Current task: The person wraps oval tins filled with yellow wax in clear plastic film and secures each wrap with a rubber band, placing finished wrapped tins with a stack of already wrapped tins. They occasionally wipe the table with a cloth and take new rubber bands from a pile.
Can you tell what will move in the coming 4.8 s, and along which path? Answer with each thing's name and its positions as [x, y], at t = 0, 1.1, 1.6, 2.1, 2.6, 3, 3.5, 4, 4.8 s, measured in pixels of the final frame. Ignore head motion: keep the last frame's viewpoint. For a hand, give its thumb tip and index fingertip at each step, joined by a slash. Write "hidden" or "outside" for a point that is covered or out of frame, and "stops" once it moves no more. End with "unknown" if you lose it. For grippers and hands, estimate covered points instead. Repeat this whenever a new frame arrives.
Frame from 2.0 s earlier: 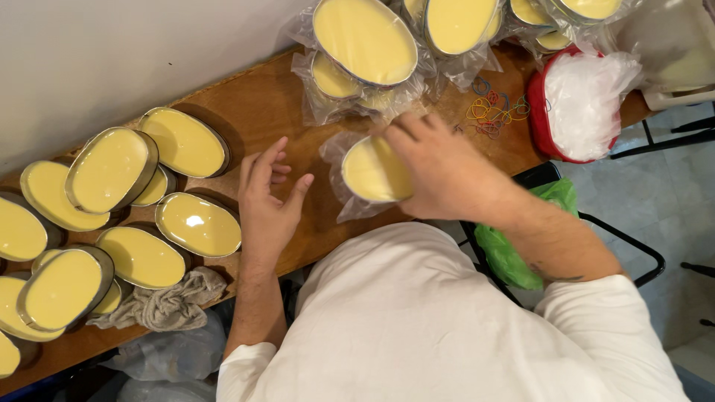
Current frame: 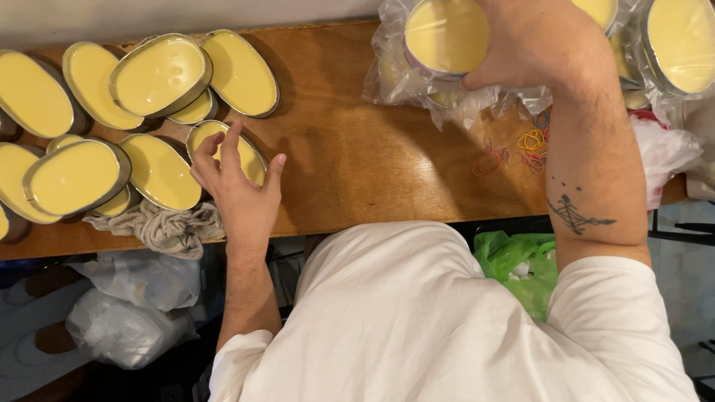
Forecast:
plastic-wrapped oval tin of yellow wax: [452, 36] [327, 101] [317, 63] [330, 77] stops
oval tin of yellow wax: [160, 75] [160, 75] [152, 75] [154, 77] [177, 88] [274, 120] [375, 165] [393, 173] [384, 174]
left hand: [284, 160]/[240, 122] [174, 129]/[106, 59] [172, 120]/[132, 38] [173, 117]/[136, 48] [196, 129]/[164, 65] [285, 165]/[274, 97] [376, 197]/[383, 142] [392, 201]/[408, 142] [201, 236]/[201, 221]
right hand: [469, 83]/[466, 1] [336, 135]/[328, 69] [322, 101]/[329, 28] [323, 144]/[327, 87] [477, 165]/[498, 138] [638, 195]/[667, 181] [656, 185]/[687, 180] [668, 180]/[690, 172] [631, 183]/[639, 183]

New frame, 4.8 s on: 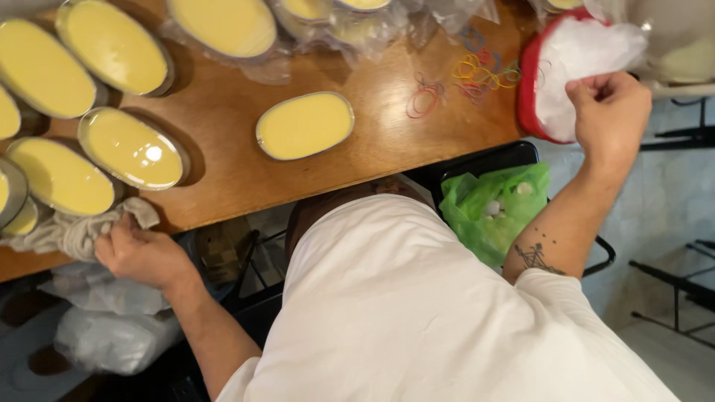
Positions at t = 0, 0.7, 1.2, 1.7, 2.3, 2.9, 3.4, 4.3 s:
clear plastic film sheet: [609, 54] [630, 79] [402, 135] [339, 191] [322, 133] [303, 126] stops
red rubber band: [421, 103] [421, 103] [421, 103] [421, 103] [421, 103] [421, 103] [415, 107] [485, 83]
left hand: [134, 230]/[129, 215] [124, 228]/[106, 220] [285, 217]/[192, 184] [274, 175]/[252, 138] [262, 163]/[246, 129] [236, 151]/[214, 99] [393, 144]/[402, 106] [455, 91]/[458, 89]
right hand: [576, 89]/[585, 88] [700, 60]/[670, 87] [442, 128]/[441, 137] [419, 168]/[414, 98] [384, 136]/[379, 86] [438, 95]/[443, 84] [431, 104]/[436, 91] [539, 73]/[539, 57]

